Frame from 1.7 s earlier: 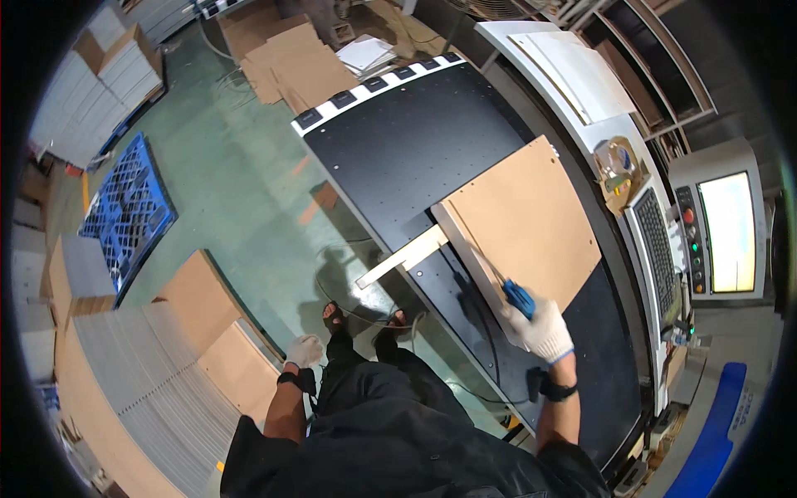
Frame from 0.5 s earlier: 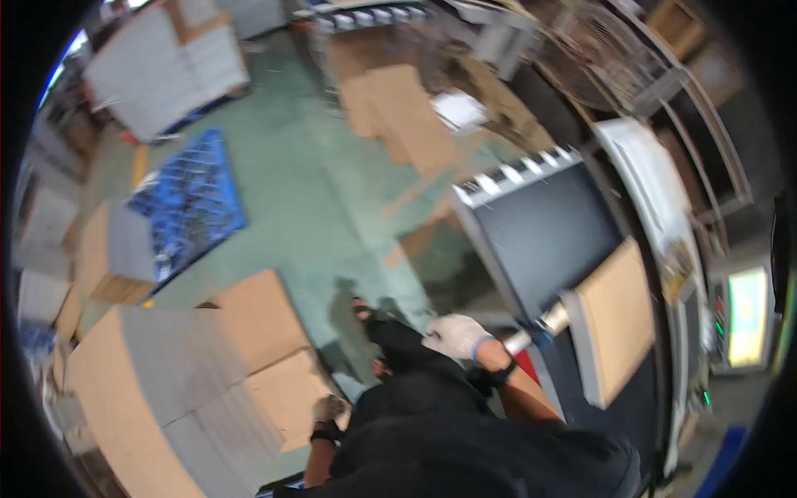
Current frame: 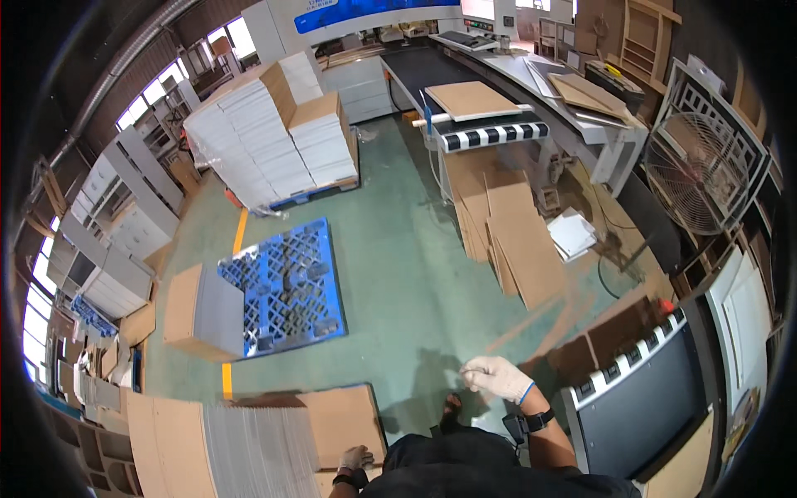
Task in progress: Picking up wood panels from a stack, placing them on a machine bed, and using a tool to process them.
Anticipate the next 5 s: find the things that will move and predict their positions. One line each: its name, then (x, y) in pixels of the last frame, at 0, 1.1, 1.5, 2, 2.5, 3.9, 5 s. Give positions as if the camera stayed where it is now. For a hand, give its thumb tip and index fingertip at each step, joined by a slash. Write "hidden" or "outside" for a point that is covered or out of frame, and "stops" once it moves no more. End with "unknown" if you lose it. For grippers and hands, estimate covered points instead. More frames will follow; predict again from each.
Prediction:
grooved wood panel: (315, 110) (315, 110) (315, 110) (315, 110) (315, 110) (335, 102) (356, 62)
left hand: (364, 448)/(368, 447) (327, 251)/(327, 256) (325, 182)/(327, 183) (304, 138)/(300, 145) (301, 135)/(292, 141) (339, 126)/(337, 136) (334, 79)/(337, 81)
right hand: (468, 377)/(464, 378) (372, 180)/(370, 185) (379, 133)/(377, 136) (362, 112)/(362, 117) (351, 115)/(352, 117) (363, 96)/(365, 100) (397, 63)/(399, 65)

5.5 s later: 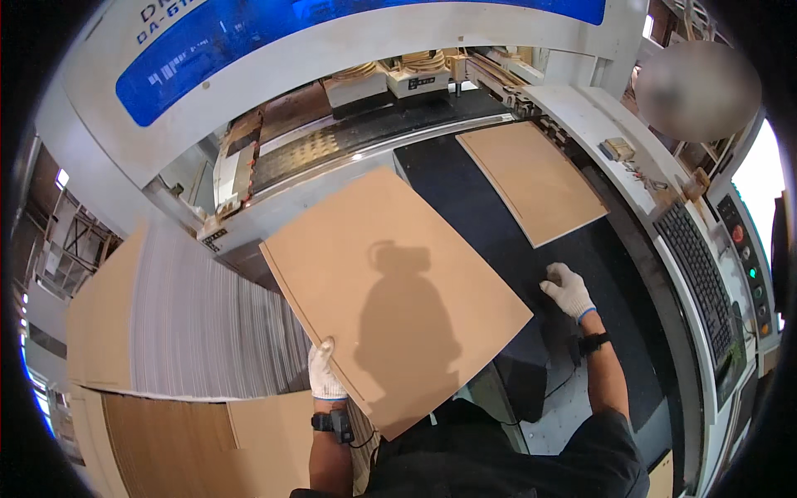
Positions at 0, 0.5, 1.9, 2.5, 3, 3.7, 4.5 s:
grooved wood panel: (392, 299) (394, 224) (457, 149) (488, 129) (501, 150) (488, 139) (492, 136)
drilled wood panel: (532, 181) (523, 172) (596, 311) (597, 321) (608, 310) (557, 306) (549, 302)
left hand: (331, 341)/(333, 324) (329, 257)/(338, 250) (420, 202)/(435, 174) (465, 176)/(478, 153) (473, 165)/(482, 143) (472, 168)/(482, 150) (462, 169)/(475, 151)
right hand: (544, 283)/(551, 271) (497, 218)/(510, 193) (542, 336)/(573, 327) (546, 349)/(575, 341) (560, 336)/(584, 326) (498, 317)/(533, 304) (484, 309)/(520, 300)

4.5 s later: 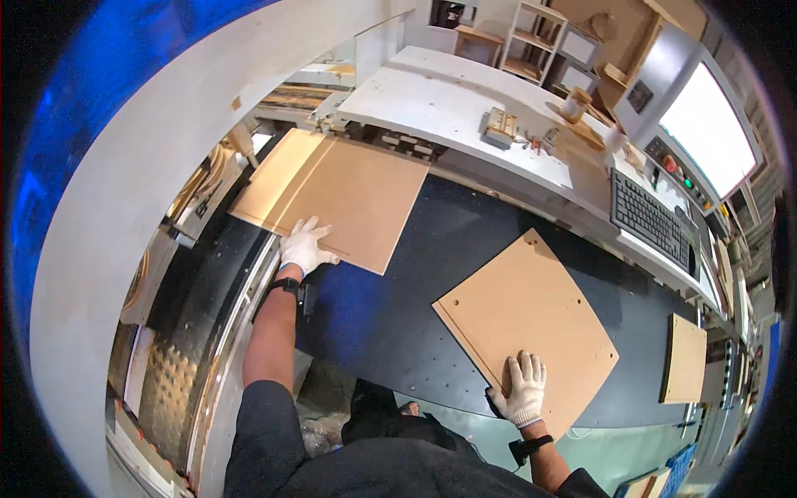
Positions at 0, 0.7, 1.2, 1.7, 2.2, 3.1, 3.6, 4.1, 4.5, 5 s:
blue air blow gun: hidden (686, 420) (686, 420) (686, 420) (686, 420) (686, 420) (684, 421) (719, 395) (701, 394) (699, 327)
grooved wood panel: (336, 197) (365, 191) stops
drilled wood panel: (528, 330) (532, 355) (564, 374) (629, 389) (654, 363) (661, 356) (674, 359) stops
left hand: (332, 264)/(326, 227) (391, 277)/(391, 251) (513, 309)/(509, 294) (579, 349)/(578, 353) (624, 344)/(619, 345) (644, 361)/(633, 358) (637, 399)/(633, 387) (640, 400)/(634, 391) (641, 390)/(636, 384) (657, 324)/(653, 316)
right hand: (490, 392)/(513, 358) (474, 437)/(464, 431) (564, 431)/(557, 422) (642, 438)/(636, 432) (667, 401)/(660, 399) (675, 410)/(664, 416) (671, 425)/(671, 418) (710, 398)/(707, 392) (693, 396)/(696, 390) (695, 330)/(696, 327)

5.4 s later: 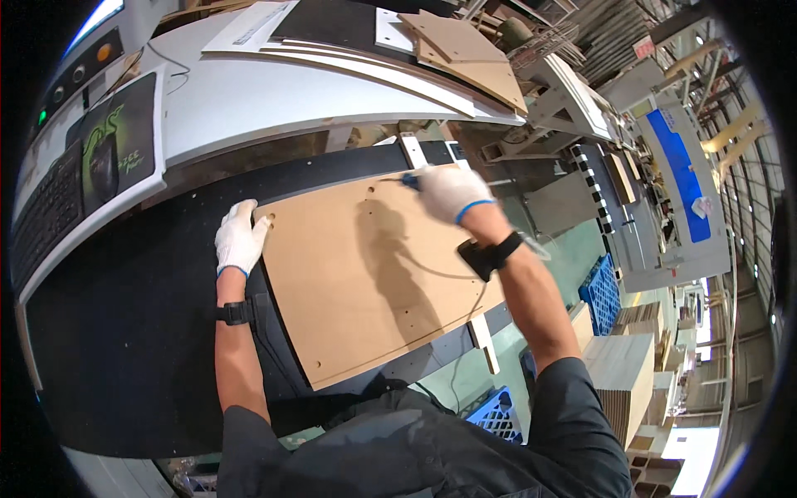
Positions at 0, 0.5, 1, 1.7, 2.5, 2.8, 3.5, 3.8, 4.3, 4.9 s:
blue air blow gun: (411, 182) (484, 180) (535, 309) (429, 260) (473, 344) (463, 340) hidden hidden hidden hidden
left hand: (266, 217)/(255, 200) (323, 216)/(300, 193) (316, 214)/(297, 194) (317, 213)/(298, 182) (315, 227)/(303, 198) (421, 301)/(414, 281) (558, 364)/(549, 355) (558, 319)/(552, 309) (595, 297)/(590, 291) (619, 278)/(614, 274)
right hand: (427, 189)/(432, 186) (494, 193)/(503, 188) (538, 324)/(550, 313) (439, 277)/(447, 275) (468, 354)/(471, 337) (471, 367)/(473, 348) (526, 368)/(519, 364) (519, 388)/(516, 390) (533, 376)/(529, 376) (591, 333)/(591, 334)

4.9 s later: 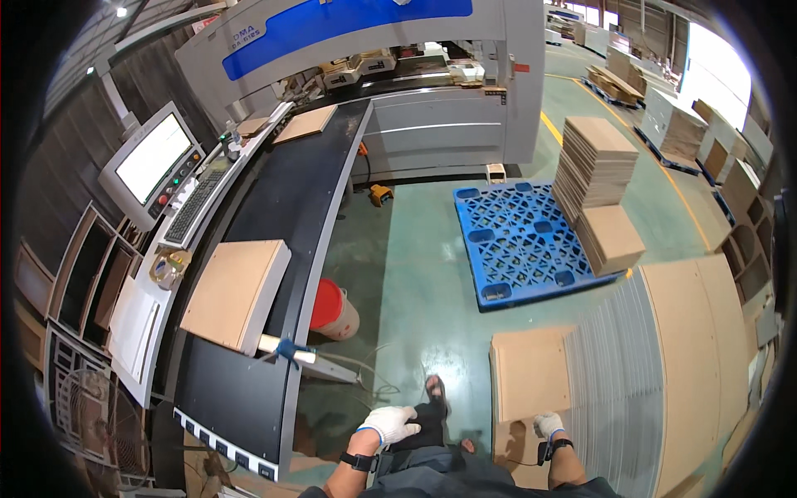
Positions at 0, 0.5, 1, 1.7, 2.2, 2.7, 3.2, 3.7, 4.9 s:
grooved wood panel: (611, 232) (611, 232) (611, 232) (611, 232) (611, 232) (611, 232) (601, 240) (589, 259) (425, 161)
left hand: (420, 427)/(412, 416) (414, 309)/(408, 306) (427, 251)/(422, 249) (450, 209)/(449, 210) (499, 186)/(499, 189) (564, 219)/(562, 223) (576, 248)/(572, 257) (570, 264)/(559, 268) (421, 185)/(424, 186)
right hand: (533, 421)/(532, 425) (515, 360)/(515, 367) (504, 343)/(504, 344) (513, 295)/(512, 301) (588, 247)/(586, 251) (632, 256)/(636, 262) (633, 258)/(639, 264) (613, 276)/(612, 280) (472, 122)/(469, 115)

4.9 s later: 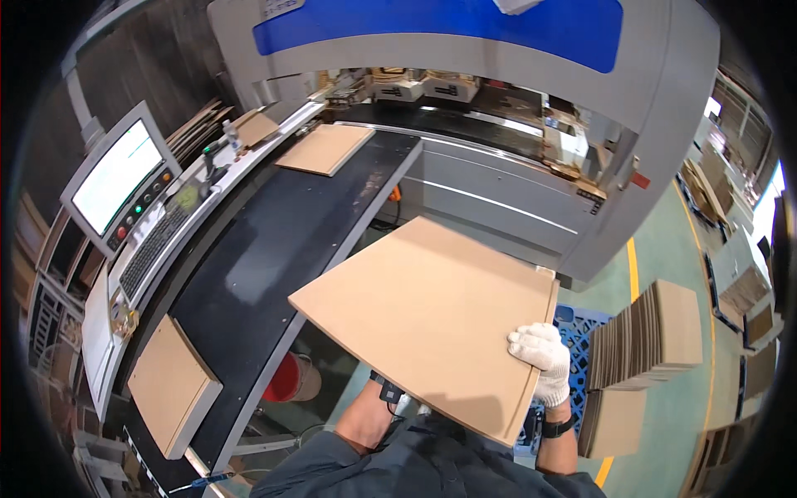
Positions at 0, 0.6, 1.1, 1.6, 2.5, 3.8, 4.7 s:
grooved wood panel: (433, 321) (416, 250) (466, 188) (465, 160) (394, 148) (358, 134) (358, 128)
drilled wood panel: (325, 148) (325, 148) (325, 148) (327, 152) (290, 189) (290, 219) (289, 220)
left hand: (413, 350)/(419, 344) (397, 275)/(406, 277) (365, 190)/(365, 196) (379, 149)/(371, 140) (348, 187)/(337, 184) (339, 238)/(320, 232) (327, 230)/(312, 222)
right hand: (514, 361)/(517, 346) (499, 262)/(484, 258) (503, 204)/(503, 198) (497, 166)/(498, 170) (419, 143)/(417, 143) (365, 137)/(363, 134) (363, 151)/(362, 141)

